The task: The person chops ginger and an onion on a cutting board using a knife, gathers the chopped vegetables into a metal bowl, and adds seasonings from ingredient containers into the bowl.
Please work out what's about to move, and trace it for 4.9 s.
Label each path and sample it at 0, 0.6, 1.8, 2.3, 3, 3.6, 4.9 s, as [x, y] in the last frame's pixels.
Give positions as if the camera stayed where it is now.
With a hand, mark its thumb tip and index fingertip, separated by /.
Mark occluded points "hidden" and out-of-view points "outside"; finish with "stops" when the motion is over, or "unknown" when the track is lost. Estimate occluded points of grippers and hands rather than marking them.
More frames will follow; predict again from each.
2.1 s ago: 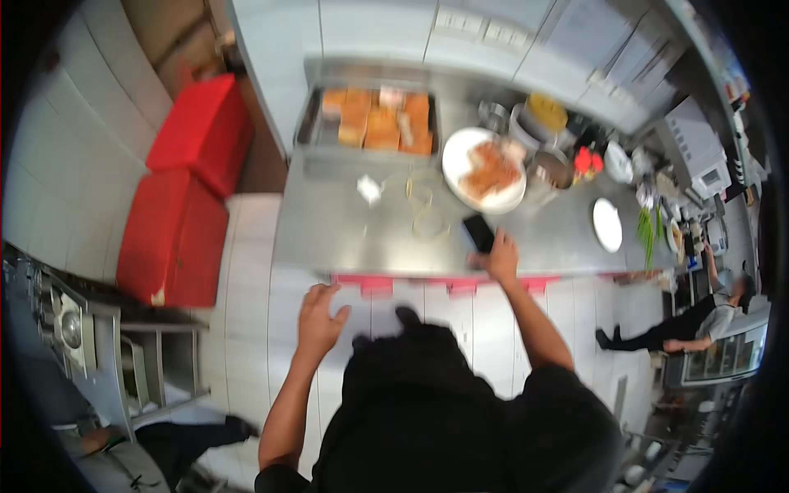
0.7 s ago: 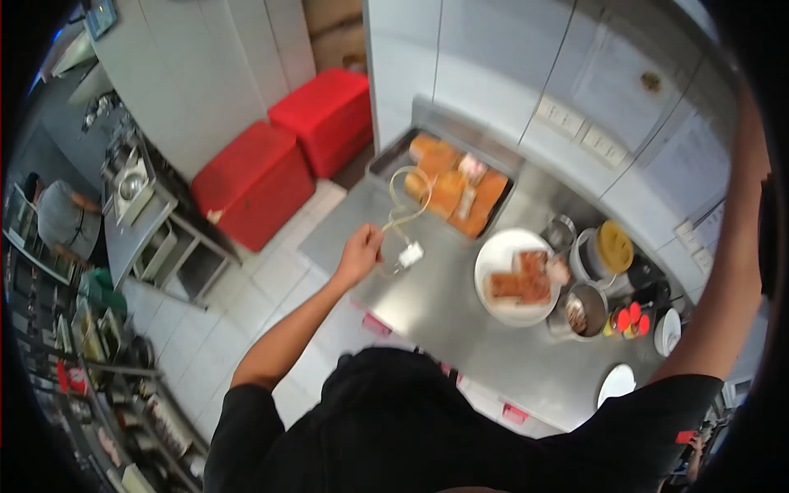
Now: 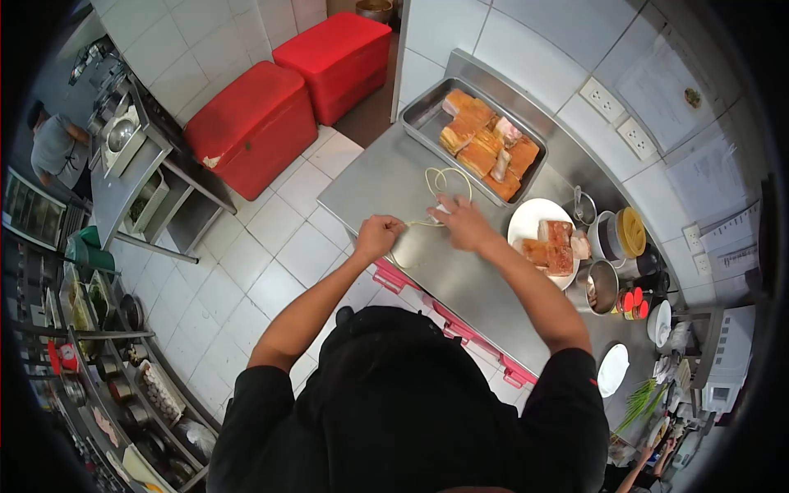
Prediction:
left hand: [400, 224]/[400, 227] [429, 229]/[410, 134] unknown

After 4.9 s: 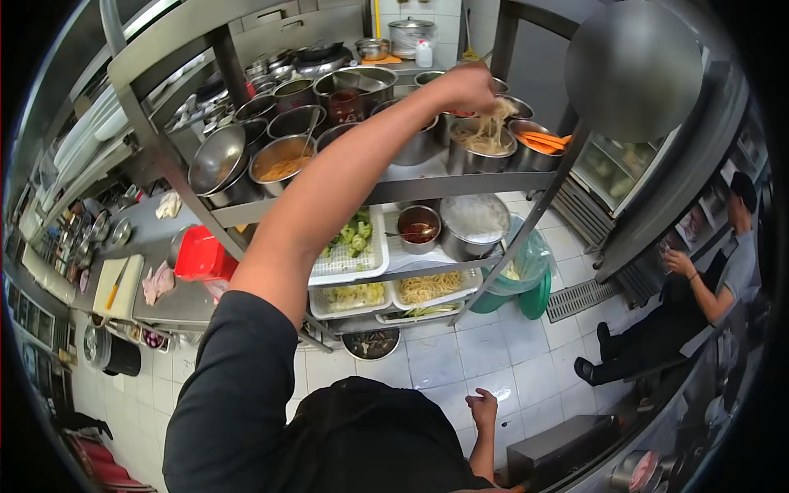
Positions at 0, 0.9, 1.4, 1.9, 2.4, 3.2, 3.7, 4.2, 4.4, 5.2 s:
bunch of shredded ginger: [491, 121] [160, 298] [84, 357] [76, 326] [92, 295] [110, 294] stops
knife with orange handle: [116, 285] [116, 285] [116, 285] [116, 285] [115, 278] [119, 310] [113, 312] [113, 323] [115, 308] [104, 314]
left hand: [487, 112]/[485, 102] [154, 303]/[163, 297] [87, 357]/[89, 353] [78, 326]/[80, 326] [94, 299]/[94, 301] [112, 299]/[112, 289] stops
right hand: [467, 398]/[476, 390] [391, 393]/[400, 382] [236, 362]/[239, 364] [117, 313]/[121, 311] [109, 293]/[114, 280] [113, 323]/[116, 312] [107, 325]/[109, 313] [106, 333]/[109, 323] [109, 319]/[112, 309] [97, 324]/[100, 317]

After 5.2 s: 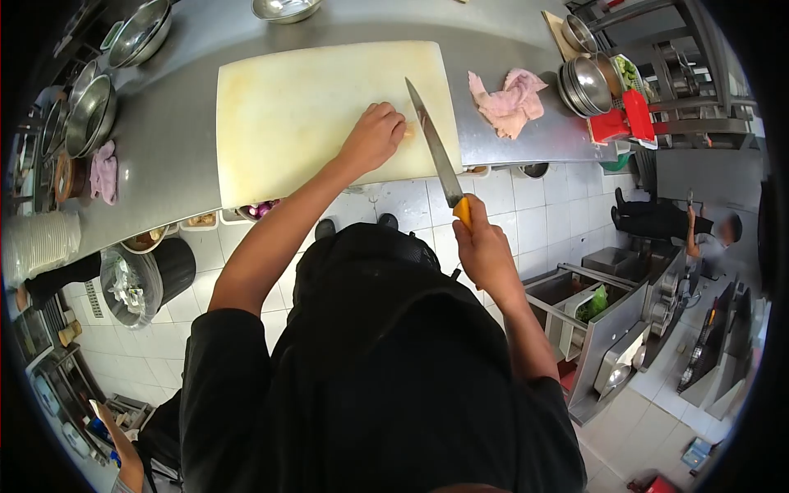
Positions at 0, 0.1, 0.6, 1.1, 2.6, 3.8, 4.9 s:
knife with orange handle: [450, 187] [445, 194] [442, 183] [429, 196] [424, 192] [458, 188] [437, 107]
left hand: [402, 125]/[401, 123] [402, 125]/[401, 122] [396, 126]/[397, 122] [396, 127]/[396, 125] [380, 132]/[380, 130] [391, 131]/[391, 126] [260, 254]/[251, 249]
right hand: [459, 225]/[468, 201] [453, 231]/[462, 206] [446, 217]/[456, 193] [435, 232]/[443, 212] [434, 228]/[440, 204] [465, 228]/[470, 202] [303, 164]/[308, 158]

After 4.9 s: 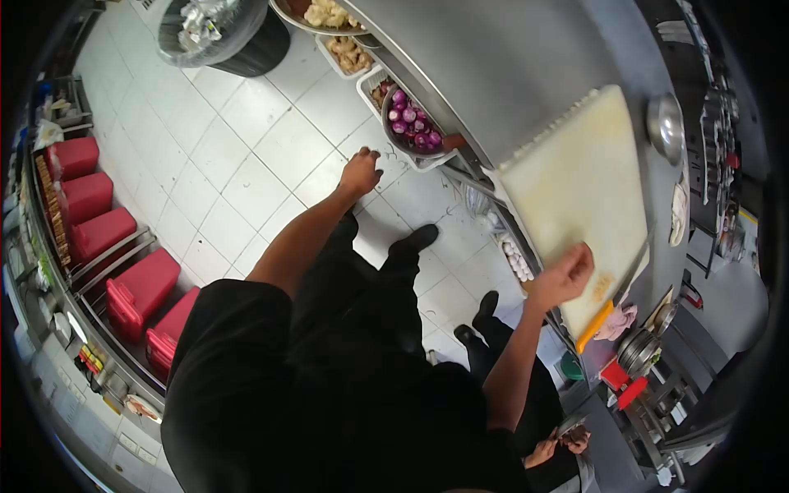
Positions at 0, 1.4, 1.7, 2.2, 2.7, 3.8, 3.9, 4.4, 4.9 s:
knife with orange handle: [614, 302] [614, 302] [614, 302] [621, 296] [600, 329] [572, 332] [571, 345] [567, 325] [569, 352]
peeled red onion: hidden [369, 190] [536, 247] [600, 275] [604, 281] stops
left hand: [379, 172]/[377, 156] [377, 194]/[378, 178] [528, 262]/[547, 236] [592, 281]/[608, 273] [600, 285]/[611, 279] stops
right hand: [577, 253]/[578, 249] [582, 246]/[583, 244] [581, 250]/[586, 250] [600, 321]/[620, 318] [593, 357]/[604, 348] [566, 360]/[572, 357] [564, 372]/[571, 368] [558, 358]/[563, 356] [561, 382]/[568, 377]

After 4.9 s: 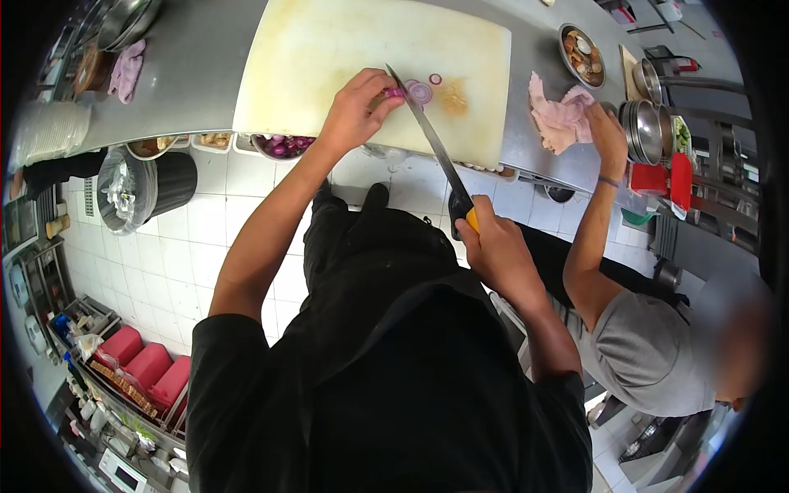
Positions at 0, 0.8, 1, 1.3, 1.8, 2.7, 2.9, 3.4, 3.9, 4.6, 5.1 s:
knife with orange handle: [456, 185] [457, 182] [457, 182] [452, 179] [451, 178] [460, 187] [456, 187] [434, 173] [454, 188] [449, 191] [433, 175]
right hand: [463, 223]/[477, 210] [461, 217]/[475, 206] [463, 219]/[476, 207] [460, 218]/[473, 205] [455, 215]/[469, 203] [467, 224]/[480, 212] [461, 223]/[476, 210] [437, 205]/[452, 196] [457, 222]/[473, 215] [450, 225]/[466, 215] [439, 210]/[453, 204]

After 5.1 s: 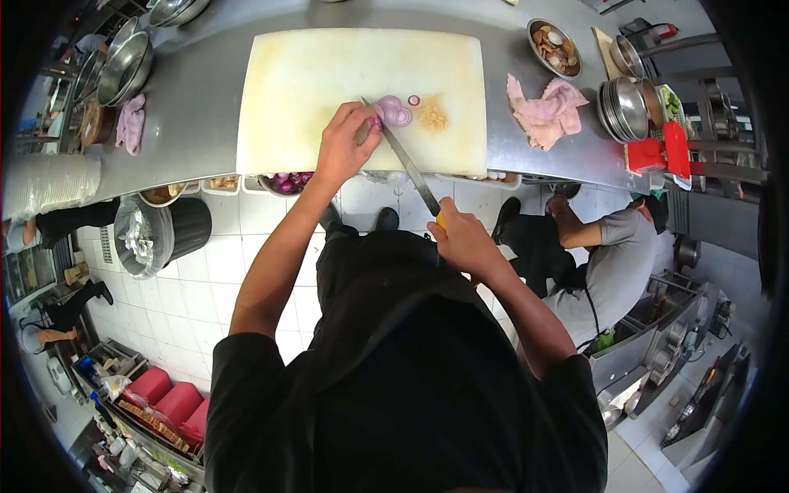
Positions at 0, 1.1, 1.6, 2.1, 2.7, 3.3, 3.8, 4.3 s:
knife with orange handle: [424, 191] [445, 199] [446, 198] [445, 201] [491, 193] [445, 166] [402, 100] [399, 110]
peeled red onion: [372, 123] hidden [316, 105] stops
left hand: [378, 127]/[374, 112] [349, 121]/[350, 104] [398, 117]/[393, 114] [404, 104]/[395, 88] [407, 128]/[415, 101] [392, 127]/[398, 107] [385, 122]/[393, 112] [385, 117]/[388, 112]
right hand: [433, 223]/[446, 215] [453, 220]/[454, 222] [449, 224]/[461, 226] [455, 231]/[466, 228] [493, 223]/[496, 227] [448, 193]/[459, 178] [405, 126]/[416, 115] [398, 131]/[413, 123]

